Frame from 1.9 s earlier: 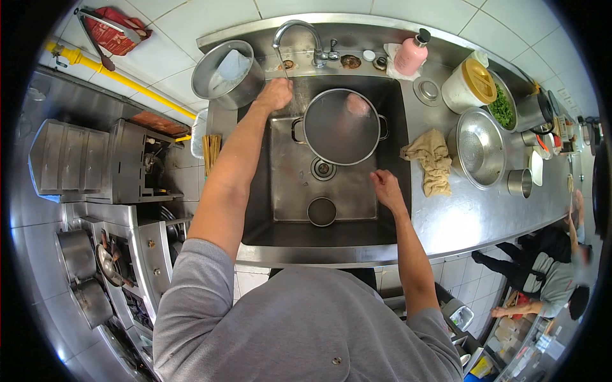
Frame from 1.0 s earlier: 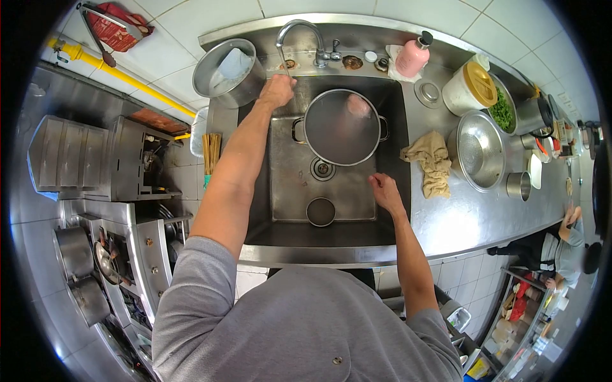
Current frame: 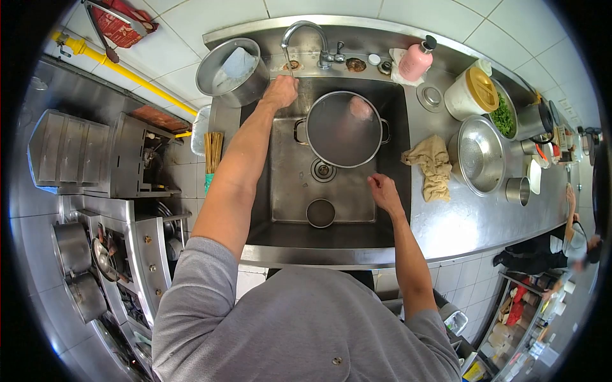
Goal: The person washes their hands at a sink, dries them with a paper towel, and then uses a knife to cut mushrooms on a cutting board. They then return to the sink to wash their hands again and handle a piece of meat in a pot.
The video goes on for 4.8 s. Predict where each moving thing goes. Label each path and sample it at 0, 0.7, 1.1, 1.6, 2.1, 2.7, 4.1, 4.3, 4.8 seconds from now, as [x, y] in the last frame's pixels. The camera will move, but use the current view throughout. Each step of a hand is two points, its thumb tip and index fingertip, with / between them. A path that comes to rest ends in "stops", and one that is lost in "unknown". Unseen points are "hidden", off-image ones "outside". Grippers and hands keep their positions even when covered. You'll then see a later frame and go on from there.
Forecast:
left hand: [297, 80]/[290, 88] [295, 88]/[290, 90] [297, 95]/[297, 91] [294, 98]/[296, 86] [290, 97]/[294, 86] [288, 98]/[296, 87] [299, 84]/[295, 84] [295, 81]/[290, 83] [297, 79]/[290, 85]
right hand: [370, 177]/[372, 179] [368, 179]/[371, 179] [366, 178]/[369, 178] [367, 175]/[369, 173] [367, 172]/[369, 171] [366, 171]/[369, 171] [364, 169]/[365, 168] stops

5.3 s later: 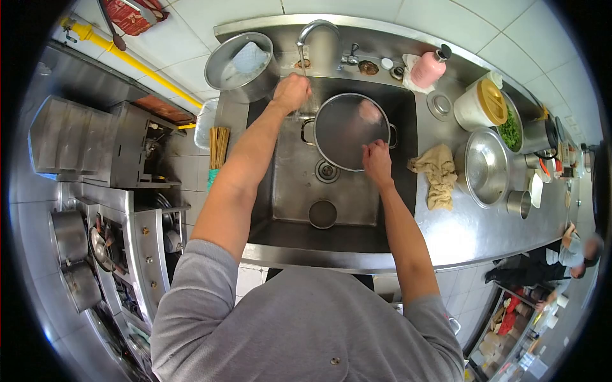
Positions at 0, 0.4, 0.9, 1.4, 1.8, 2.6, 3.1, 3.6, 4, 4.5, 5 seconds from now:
long piece of raw red meat: [368, 113] [368, 113] [368, 113] [368, 113] [378, 109] [347, 134] [354, 148] [376, 146] [382, 145] [383, 141] [384, 140]
right hand: [365, 148]/[369, 148] [333, 109]/[337, 112] [364, 121]/[366, 103] [371, 120]/[358, 101] [357, 124]/[351, 113] [392, 137]/[390, 129] [384, 185]/[390, 161] [376, 186]/[391, 159] stops

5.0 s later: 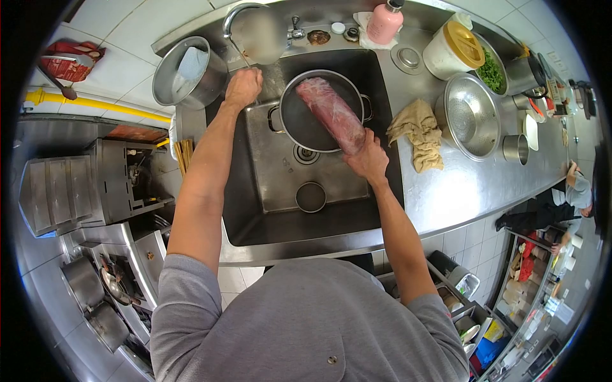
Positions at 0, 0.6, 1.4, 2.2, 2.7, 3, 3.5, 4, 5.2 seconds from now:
long piece of raw red meat: [333, 114] [333, 114] [333, 114] [331, 114] [331, 114] [331, 114] [331, 114] [329, 115] [339, 129]
left hand: [260, 74]/[256, 77] [264, 77]/[263, 72] [259, 80]/[255, 81] [255, 74]/[250, 75] [258, 74]/[254, 76] [263, 76]/[257, 79] [257, 81]/[249, 82] [260, 91]/[256, 74] [257, 102]/[254, 75]
right hand: [348, 157]/[369, 130] [347, 156]/[368, 130] [348, 156]/[368, 130] [347, 156]/[368, 131] [347, 156]/[368, 131] [346, 156]/[368, 130] [346, 156]/[368, 129] [341, 154]/[364, 127] [255, 85]/[257, 91]

